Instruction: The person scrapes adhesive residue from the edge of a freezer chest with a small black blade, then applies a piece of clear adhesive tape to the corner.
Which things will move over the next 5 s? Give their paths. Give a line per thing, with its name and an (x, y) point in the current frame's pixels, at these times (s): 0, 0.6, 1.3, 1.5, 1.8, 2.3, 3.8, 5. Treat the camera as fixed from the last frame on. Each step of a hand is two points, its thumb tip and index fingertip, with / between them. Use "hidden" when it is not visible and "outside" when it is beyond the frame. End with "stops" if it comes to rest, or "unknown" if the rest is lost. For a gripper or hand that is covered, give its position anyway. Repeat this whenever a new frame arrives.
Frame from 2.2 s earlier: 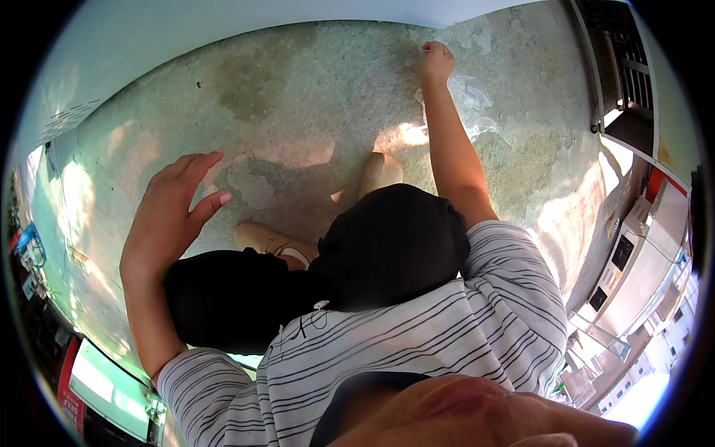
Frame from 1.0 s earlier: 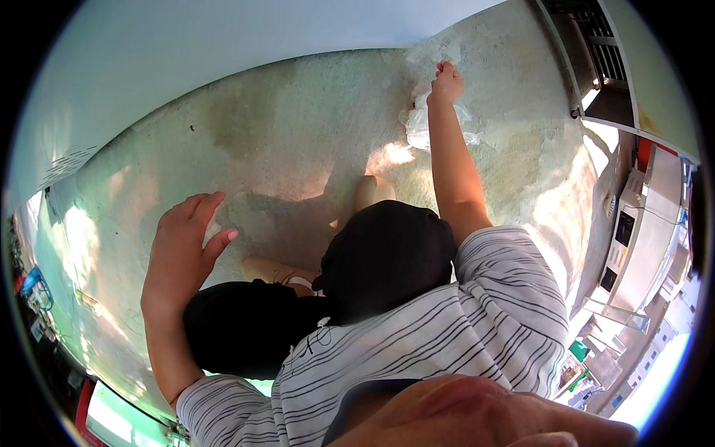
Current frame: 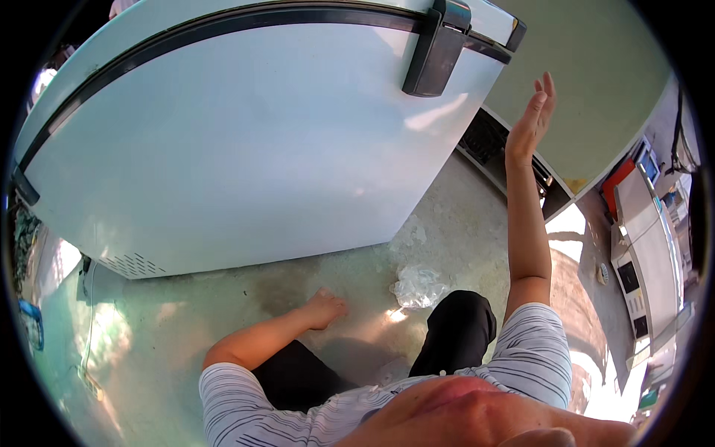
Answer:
small black blade: hidden outside outside outside outside hidden (463, 61) outside
left hand: (332, 319)/(341, 315) (324, 106)/(315, 96) outside outside outside outside (513, 82)/(513, 88) (505, 57)/(454, 13)
right hand: (544, 92)/(543, 71) (502, 22)/(479, 9) (486, 13)/(477, 10) (518, 21)/(490, 4) (525, 34)/(495, 13) (520, 28)/(490, 12) (494, 14)/(486, 4) outside

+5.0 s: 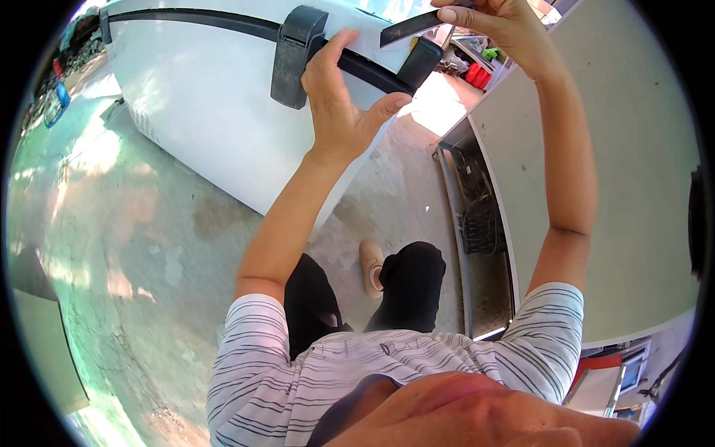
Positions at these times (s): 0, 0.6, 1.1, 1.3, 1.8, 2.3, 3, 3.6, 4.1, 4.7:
small black blade: (412, 26) (384, 19) (389, 23) (395, 24) (394, 25) (394, 30) (387, 38) (385, 33) (392, 30) (402, 35)
left hand: (410, 100)/(346, 32) (370, 39)/(357, 45) (375, 42)/(365, 46) (380, 44)/(369, 48) (382, 46)/(370, 50) (386, 52)/(373, 57) (385, 55)/(374, 64) (373, 54)/(356, 55) (383, 57)/(367, 48) (386, 61)/(375, 58)
right hand: (438, 11)/(434, 5) outside/(409, 15) outside/(415, 20) outside/(423, 18) outside/(425, 17) (399, 1)/(421, 21) (386, 5)/(412, 23) (395, 4)/(419, 24) (409, 9)/(406, 9) (423, 18)/(419, 14)

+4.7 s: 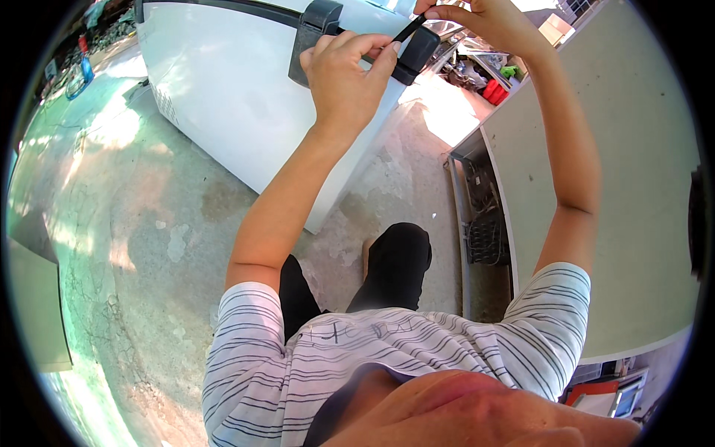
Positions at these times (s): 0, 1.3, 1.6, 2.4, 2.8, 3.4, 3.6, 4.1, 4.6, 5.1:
small black blade: (410, 28) (412, 37) (417, 40) (415, 39) (405, 24) (465, 24) (458, 30) (406, 20) stops
left hand: (395, 49)/(386, 46) (396, 57)/(393, 59) (404, 59)/(399, 60) (405, 61)/(396, 59) (385, 39)/(377, 34) (408, 37)/(401, 27) (399, 26)/(385, 17) (381, 30)/(372, 29) (390, 35)/(381, 37) (394, 36)/(384, 41)
right hand: (427, 12)/(424, 9) (438, 20)/(435, 20) (446, 23)/(446, 24) (437, 22)/(442, 24) (434, 13)/(434, 10) (488, 15)/(487, 17) (481, 0)/(478, 6) (420, 6)/(429, 15) (413, 2)/(430, 23) (412, 5)/(426, 21)

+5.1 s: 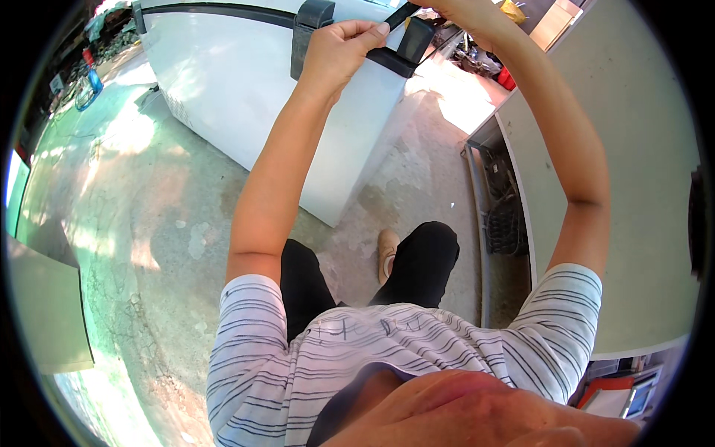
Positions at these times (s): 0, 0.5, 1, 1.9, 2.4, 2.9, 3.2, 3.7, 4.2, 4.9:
small black blade: (401, 15) (398, 19) (393, 21) (399, 14) (406, 17) (408, 21) (410, 27) (415, 32) (412, 30) (450, 13)
left hand: (391, 29)/(384, 34) (392, 32)/(384, 38) (383, 31)/(374, 34) (385, 30)/(373, 29) (391, 38)/(386, 42) (398, 45)/(392, 47) (400, 48)/(395, 51) (405, 52)/(401, 56) (402, 51)/(400, 52) (389, 28)/(376, 19)
right hand: outside/(423, 10) outside/(421, 11) outside/(421, 18) outside (429, 6)/outside (427, 1)/outside (438, 2)/(430, 2) (440, 12)/(426, 3) (439, 18)/(436, 9) outside

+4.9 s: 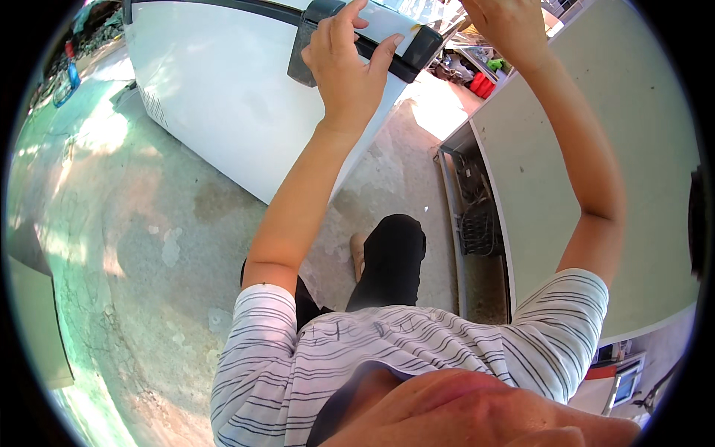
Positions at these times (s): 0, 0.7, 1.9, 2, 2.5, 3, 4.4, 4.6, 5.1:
small black blade: (456, 23) (499, 33) (416, 14) (415, 12) (418, 13) (428, 11) (404, 24) stops
left hand: (394, 32)/(383, 22) (390, 16)/(383, 11) (401, 22)/(397, 11) (403, 27)/(398, 17) (402, 30)/(397, 19) (406, 25)/(396, 29) (403, 43)/(388, 36) stops
right hand: outside (500, 54)/(501, 59) (437, 42)/(436, 20) stops

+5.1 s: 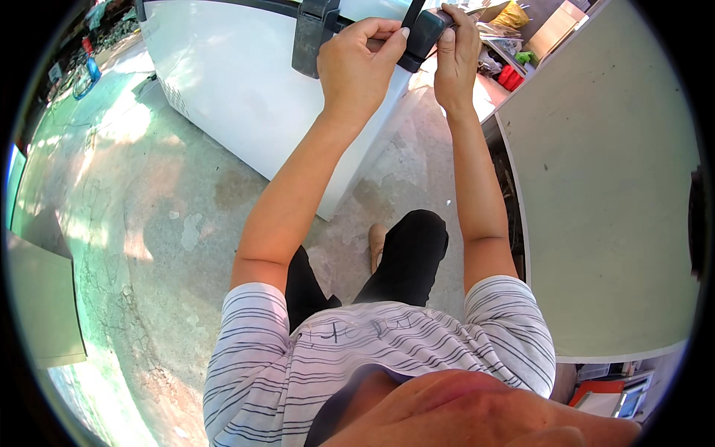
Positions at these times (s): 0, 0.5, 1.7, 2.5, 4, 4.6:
small black blade: (412, 13) (415, 16) (368, 92) (399, 106) (486, 62) (472, 3)
left hand: (409, 34)/(396, 28) (408, 30)/(400, 33) (367, 102)/(374, 97) (305, 94)/(303, 76) (406, 20)/(400, 16) (401, 19)/(399, 11)
right hand: (446, 28)/(450, 6) (450, 31)/(449, 7) (388, 104)/(365, 110) (412, 117)/(417, 114) (495, 77)/(499, 77) (490, 3)/outside

